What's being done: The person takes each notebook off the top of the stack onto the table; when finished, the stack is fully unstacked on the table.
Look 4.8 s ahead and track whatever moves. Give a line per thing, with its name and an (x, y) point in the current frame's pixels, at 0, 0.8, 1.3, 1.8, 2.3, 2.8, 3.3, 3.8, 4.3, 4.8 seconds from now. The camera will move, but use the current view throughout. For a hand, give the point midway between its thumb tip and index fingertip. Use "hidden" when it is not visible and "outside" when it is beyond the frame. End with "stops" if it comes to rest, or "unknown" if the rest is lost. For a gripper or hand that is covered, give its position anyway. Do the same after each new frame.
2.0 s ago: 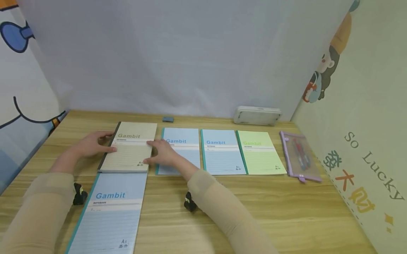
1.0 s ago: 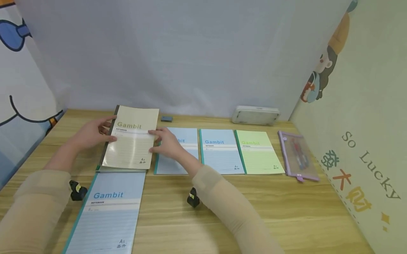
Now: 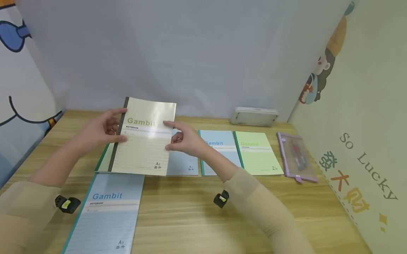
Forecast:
beige Gambit notebook: (144, 135) (168, 174) (173, 201) (174, 215) stops
green Gambit notebook: (108, 154) (108, 154) (108, 154) (108, 154) (108, 154) (108, 154) (108, 154) (108, 154) (126, 148) (127, 148)
left hand: (130, 123) (150, 157) (158, 180) (159, 194) (158, 192) (149, 166) (127, 142) (119, 138) (116, 141) (116, 143)
right hand: (164, 135) (187, 161) (192, 181) (192, 193) (191, 193) (184, 171) (169, 150) (155, 146) (146, 149) (145, 152)

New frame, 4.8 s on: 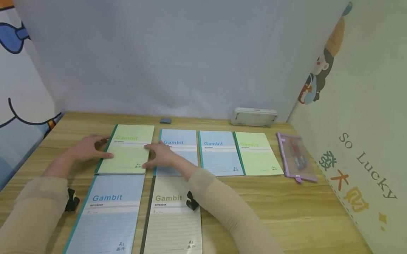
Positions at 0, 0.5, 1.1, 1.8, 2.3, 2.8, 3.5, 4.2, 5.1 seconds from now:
green Gambit notebook: (127, 149) (128, 147) (138, 136) (162, 130) (182, 134) (201, 149) (226, 181) (232, 210) (233, 213)
left hand: (116, 144) (117, 141) (126, 129) (146, 123) (163, 128) (181, 143) (203, 172) (212, 199) (210, 193)
right hand: (145, 153) (146, 153) (155, 140) (179, 127) (198, 131) (216, 142) (237, 169) (240, 193) (237, 191)

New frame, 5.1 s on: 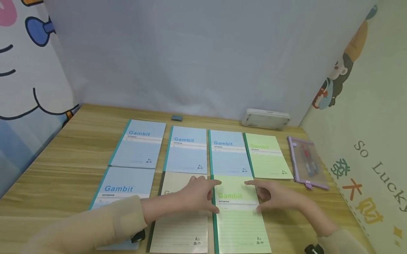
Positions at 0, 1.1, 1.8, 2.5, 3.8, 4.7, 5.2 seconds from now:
blue Gambit notebook: (139, 144) (139, 144) (139, 144) (141, 143) (143, 141) (161, 130) (177, 123)
left hand: (218, 192) (157, 136) (132, 134) (129, 138) (129, 136) (142, 122) (154, 114)
right hand: (245, 192) (203, 140) (165, 134) (156, 148) (158, 142) (176, 129) (191, 120)

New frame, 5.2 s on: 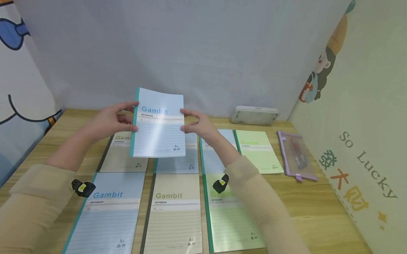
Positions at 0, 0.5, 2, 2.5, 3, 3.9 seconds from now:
blue Gambit notebook: (159, 124) (180, 120) (266, 158) (277, 180) (282, 195) (281, 210)
left hand: (140, 116) (159, 112) (233, 151) (244, 172) (242, 185) (239, 190)
right hand: (179, 120) (200, 117) (273, 145) (283, 163) (285, 176) (283, 191)

